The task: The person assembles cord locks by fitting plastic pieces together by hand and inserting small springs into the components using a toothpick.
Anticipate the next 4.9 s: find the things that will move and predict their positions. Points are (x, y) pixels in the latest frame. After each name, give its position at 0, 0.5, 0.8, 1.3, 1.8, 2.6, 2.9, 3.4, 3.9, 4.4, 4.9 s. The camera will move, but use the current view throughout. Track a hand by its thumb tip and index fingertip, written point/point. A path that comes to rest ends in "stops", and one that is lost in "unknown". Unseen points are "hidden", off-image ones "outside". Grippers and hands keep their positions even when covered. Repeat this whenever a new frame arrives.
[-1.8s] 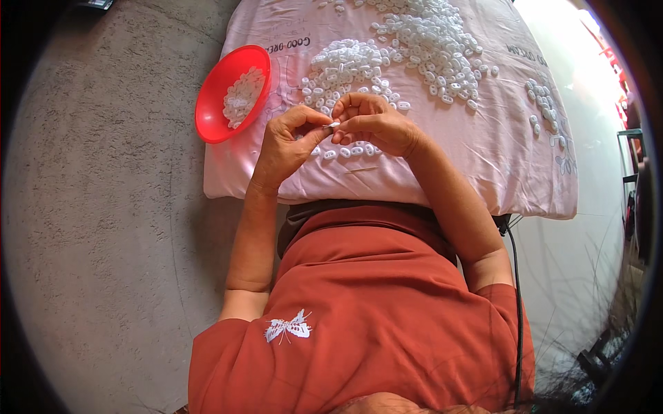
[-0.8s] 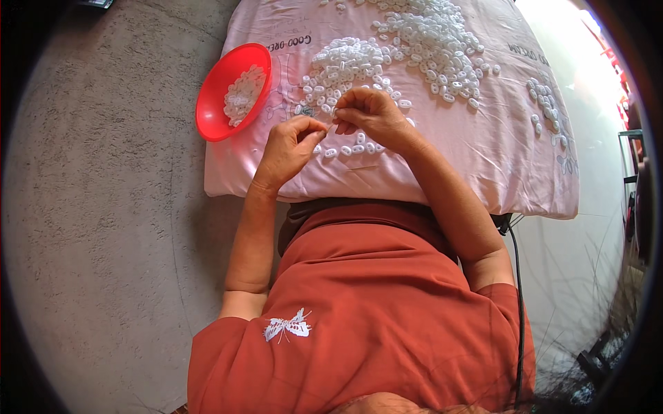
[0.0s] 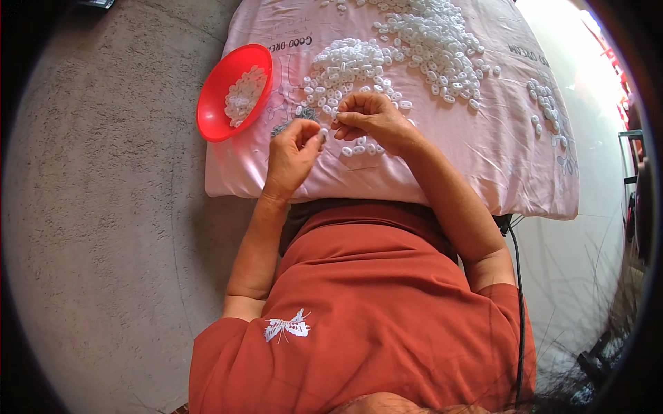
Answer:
white oval cord lock housing: (323, 134) (320, 117) (321, 117) (324, 118) stops
left hand: (320, 135)/(320, 132) (313, 118)/(316, 111) (315, 118)/(317, 111) (317, 120)/(319, 113) (317, 120)/(320, 114) (319, 119)/(322, 114) (319, 121)/(322, 115) (318, 122)/(323, 115) (317, 121)/(322, 114) (321, 123)/(324, 114) (329, 129)/(323, 111)
right hand: (338, 114)/(337, 116) (336, 119)/(337, 121) (335, 120)/(336, 122) (335, 121)/(336, 124) (335, 122)/(337, 123) (334, 121)/(335, 123) (334, 119)/(335, 122) (333, 120)/(334, 122) (333, 120)/(332, 121) (334, 120)/(330, 115) (332, 119)/(323, 108)

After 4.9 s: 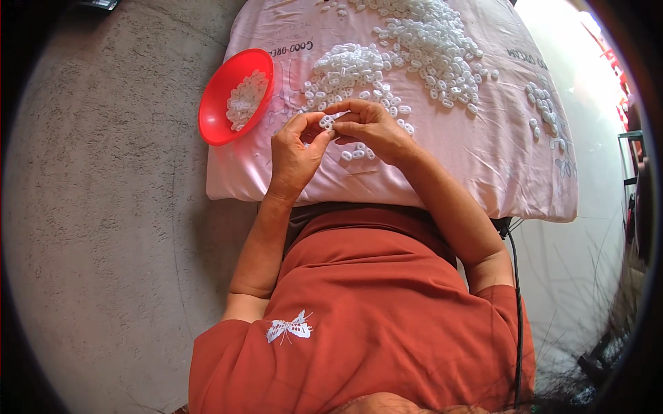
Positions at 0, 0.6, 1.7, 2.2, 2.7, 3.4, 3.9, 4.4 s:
white oval cord lock housing: (326, 122) (325, 118) (328, 116) (331, 117) (332, 116) (332, 111) (331, 119) (262, 98)
left hand: (329, 133)/(323, 116) (324, 129)/(320, 115) (324, 126)/(326, 115) (328, 126)/(329, 115) (330, 123)/(331, 114) (333, 121)/(329, 109) (332, 123)/(330, 117) (272, 102)/(271, 98)
right hand: (332, 123)/(323, 112) (334, 123)/(326, 114) (335, 122)/(327, 114) (337, 121)/(329, 113) (338, 118)/(332, 112) (339, 115)/(332, 107) (339, 119)/(332, 114) (349, 101)/(343, 95)

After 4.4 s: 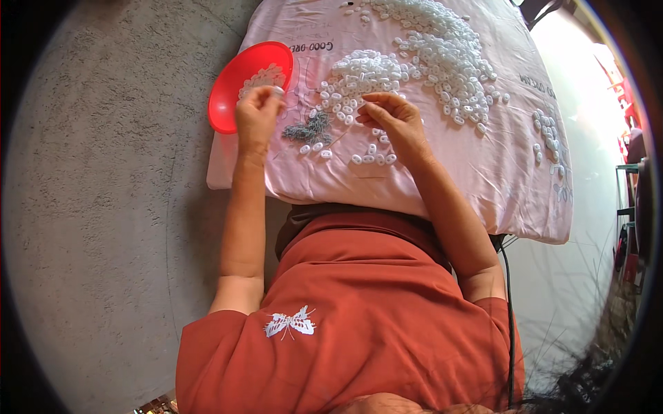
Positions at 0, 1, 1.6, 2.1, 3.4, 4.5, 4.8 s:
wooden toothpick: (343, 135) (373, 93) hidden hidden hidden (343, 133) (337, 148)
white oval cord lock housing: (325, 154) (335, 158) (338, 138) (341, 139) (392, 97) (366, 110) (367, 110)
left hand: (288, 97)/(287, 93) (332, 158)/(327, 155) (334, 141)/(332, 136) (337, 141)/(337, 131) (356, 110)/(354, 106) (320, 133)/(320, 129) (319, 157)/(319, 151)
right hand: (366, 106)/(360, 99) (395, 88)/(387, 82) (352, 135)/(347, 129) (344, 139)/(338, 137) (391, 106)/(388, 96) (368, 119)/(368, 121) (370, 120)/(368, 119)

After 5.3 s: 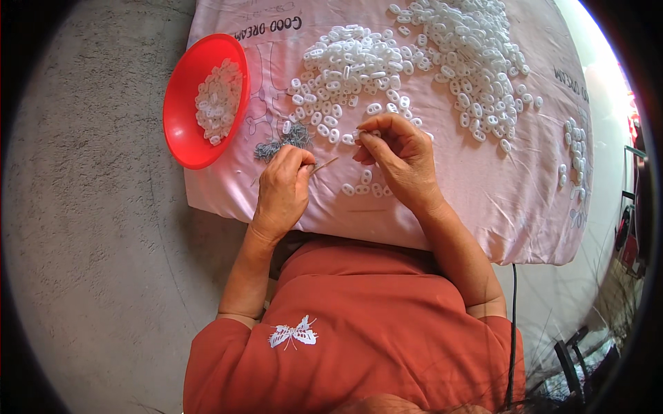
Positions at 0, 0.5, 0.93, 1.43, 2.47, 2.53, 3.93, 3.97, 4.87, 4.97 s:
wooden toothpick: (324, 165) (329, 163) (324, 166) (329, 164) (316, 154) (316, 154) hidden hidden hidden hidden
white oval cord lock housing: (356, 134) (351, 140) (356, 136) (353, 140) (346, 153) stops
left hand: (305, 168)/(307, 162) (316, 151)/(318, 148) (305, 160)/(309, 154) (314, 162)/(311, 156) (328, 148)/(327, 142) (327, 148)/(327, 142) (332, 154)/(330, 151) (332, 153)/(330, 151) (335, 148)/(333, 147) (333, 147)/(332, 145)
right hand: (361, 137)/(358, 130) (359, 141)/(355, 138) (363, 138)/(358, 133) (363, 139)/(358, 135) (351, 150)/(348, 135) stops

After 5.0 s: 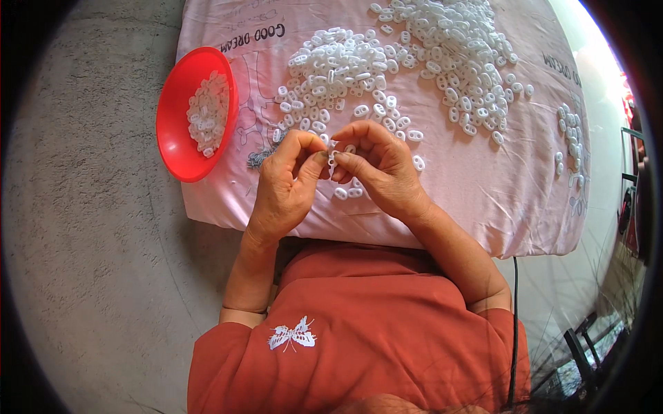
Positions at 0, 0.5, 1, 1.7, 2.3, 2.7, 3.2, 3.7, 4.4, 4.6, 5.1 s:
white oval cord lock housing: (333, 158) (332, 159) (332, 157) (338, 148) (338, 140) (338, 141) (337, 142) (335, 144) stops
white cord lock plunger: hidden hidden hidden (316, 147) (318, 148) (323, 153) (322, 154) (322, 154) (327, 155) stops
left hand: (322, 152)/(321, 151) (324, 166)/(332, 149) (333, 167)/(334, 150) (320, 150)/(312, 144) (315, 149)/(315, 135) (321, 151)/(319, 133) (320, 153)/(317, 134) (321, 154)/(318, 136) (324, 153)/(322, 137) (325, 154)/(323, 137) (329, 157)/(326, 138)
right hand: (338, 156)/(334, 140) (338, 157)/(333, 135) (338, 156)/(340, 139) (343, 145)/(332, 138) (349, 140)/(332, 126) (347, 142)/(330, 130) (344, 143)/(327, 133) (342, 146)/(326, 135) (341, 149)/(327, 138) (341, 148)/(328, 140) (342, 147)/(331, 142)

